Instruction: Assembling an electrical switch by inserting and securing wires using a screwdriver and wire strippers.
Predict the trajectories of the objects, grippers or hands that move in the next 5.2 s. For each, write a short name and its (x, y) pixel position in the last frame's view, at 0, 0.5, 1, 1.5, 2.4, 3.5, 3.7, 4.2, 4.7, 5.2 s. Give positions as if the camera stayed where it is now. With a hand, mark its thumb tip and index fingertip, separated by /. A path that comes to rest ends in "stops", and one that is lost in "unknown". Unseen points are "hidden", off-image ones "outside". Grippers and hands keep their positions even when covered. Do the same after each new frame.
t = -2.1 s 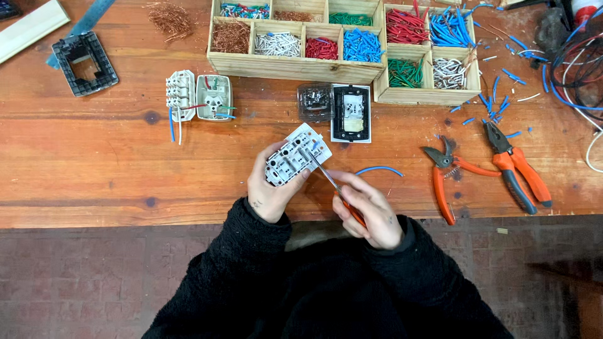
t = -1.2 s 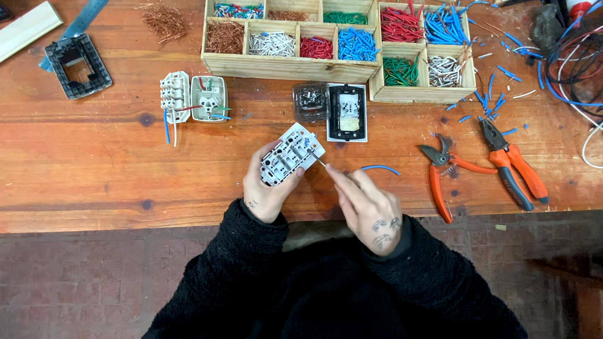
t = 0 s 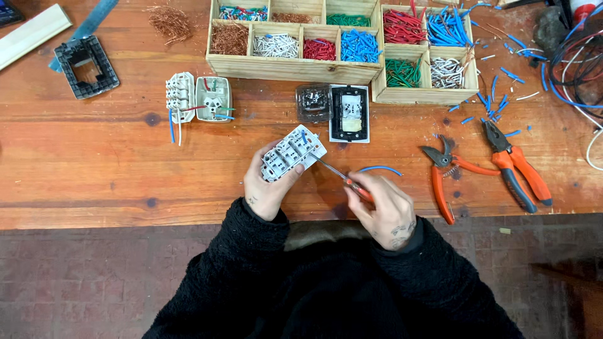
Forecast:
right hand: (343, 187)/(347, 172) (360, 180)/(345, 175) (366, 185)/(342, 182) (357, 188)/(347, 187) (359, 185)/(345, 191) (350, 178)/(340, 193) (357, 186)/(340, 176) (341, 185)/(333, 169) (352, 187)/(334, 175) (357, 187)/(341, 170)

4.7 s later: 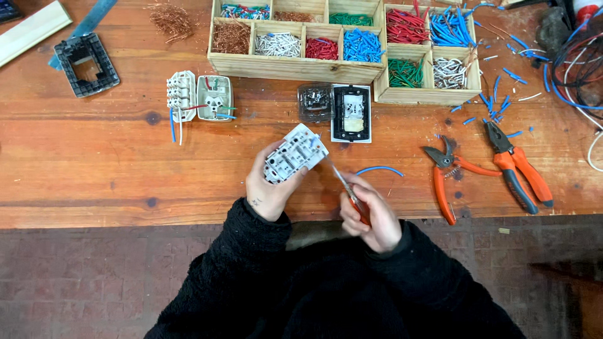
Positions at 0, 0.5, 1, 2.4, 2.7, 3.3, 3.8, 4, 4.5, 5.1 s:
orange-handled screwdriver: (350, 192) (347, 173) (341, 173) (341, 179) (344, 192) (342, 175) (346, 186) (353, 190) (411, 163) (409, 140)
right hand: (354, 188)/(336, 176) (359, 188)/(344, 171) (338, 184)/(330, 169) (347, 183)/(337, 171) (351, 184)/(354, 203) (344, 185)/(338, 171) (356, 183)/(332, 176) (360, 187)/(332, 182) (413, 182)/(414, 157) (438, 149)/(439, 130)

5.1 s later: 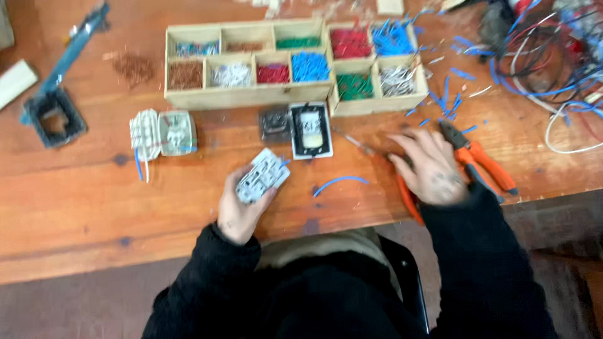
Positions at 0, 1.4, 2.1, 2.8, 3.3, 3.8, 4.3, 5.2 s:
orange and grey pliers: (470, 154) (401, 206) (355, 214) (346, 221) (346, 223) (350, 227) (353, 212) (406, 222)
short blue wire: (339, 180) (341, 179) (334, 196) (327, 201) (324, 203) (330, 208) (326, 197) hidden
left hand: (275, 184)/(247, 160) (320, 191)/(320, 169) (318, 205)/(330, 196) (317, 207)/(322, 203) (311, 207)/(322, 207) (318, 213)/(328, 211) (312, 203)/(321, 198) (369, 198)/(373, 159)
right hand: (391, 154)/(389, 136) (397, 241)/(387, 212) (356, 244)/(344, 219) (349, 245)/(339, 224) (350, 250)/(341, 235) (346, 248)/(341, 242) (342, 231)/(342, 221) (414, 243)/(380, 243)

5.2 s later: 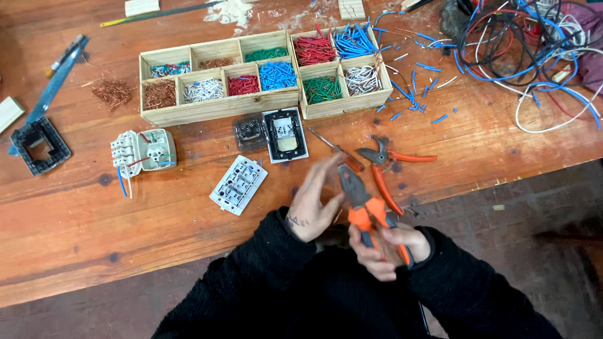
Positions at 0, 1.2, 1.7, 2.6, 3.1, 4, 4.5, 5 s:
orange and grey pliers: (368, 213) (454, 141) (440, 143) stops
orange-handled cutting shears: (383, 162) (383, 162) (387, 166) (315, 216) stops
short blue wire: hidden (294, 192) (285, 189) (293, 197) (295, 200) (293, 199) (293, 204) (286, 206)
left hand: (342, 195)/(340, 157) (293, 203)/(304, 194) (282, 197)/(296, 192) (284, 204)/(293, 194) (286, 207)/(295, 201) (284, 205)/(292, 201) (283, 209)/(295, 215) (288, 209)/(290, 198)
right hand: (386, 235)/(357, 238) (444, 160)/(470, 137) (385, 200)/(405, 154) (316, 237)/(317, 199) (320, 235)/(315, 201) (315, 233)/(317, 204) (316, 237)/(317, 206) (311, 233)/(317, 203)

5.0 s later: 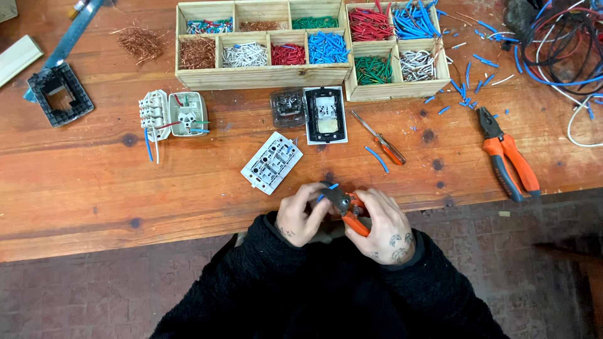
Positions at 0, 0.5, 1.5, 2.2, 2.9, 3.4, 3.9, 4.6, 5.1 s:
orange-handled cutting shears: (351, 210) (351, 213) (354, 214) (356, 211) (354, 205) (358, 209) (378, 193) (434, 144) (432, 145)
left hand: (328, 197)/(330, 186) (322, 199)/(334, 207) (325, 202)/(334, 210) (321, 198)/(333, 207) (327, 194)/(335, 194) (328, 191)/(334, 195) (304, 193)/(308, 208) (325, 195)/(336, 183) (333, 199)/(332, 191)
right hand: (342, 223)/(353, 194) (346, 230)/(350, 201) (350, 237)/(345, 214) (352, 229)/(340, 223) (345, 224)/(353, 190) (351, 230)/(354, 201) (365, 206)/(355, 194) (417, 154)/(445, 129) (338, 196)/(335, 190)

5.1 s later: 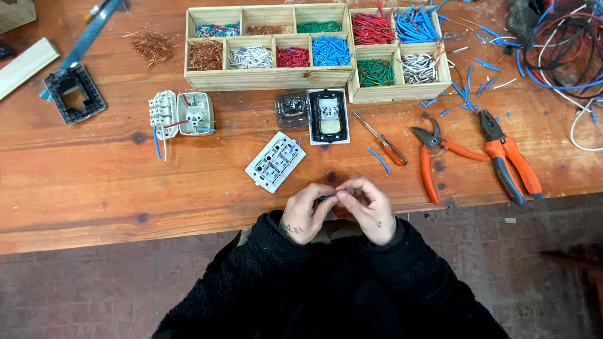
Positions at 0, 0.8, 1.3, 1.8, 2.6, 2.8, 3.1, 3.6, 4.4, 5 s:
short blue wire: (327, 197) (334, 206) (338, 196) (338, 199) (337, 209) (332, 207) (341, 206) (348, 191) (302, 178) (300, 177)
left hand: (336, 198)/(335, 190) (330, 202)/(329, 196) (332, 196)/(335, 194) (343, 205)/(340, 203) (333, 206)/(349, 214) (329, 199)/(339, 200) (334, 202)/(342, 198) (309, 209)/(297, 187) (285, 177)/(269, 149) (284, 176)/(269, 150)
right hand: (342, 194)/(339, 189) (340, 194)/(341, 200) (346, 188)/(344, 193) (349, 192)/(345, 196) (368, 186)/(357, 185) (359, 203)/(352, 195) (345, 229)/(351, 201) (357, 194)/(353, 190) (300, 180)/(301, 176) (299, 179)/(298, 174)

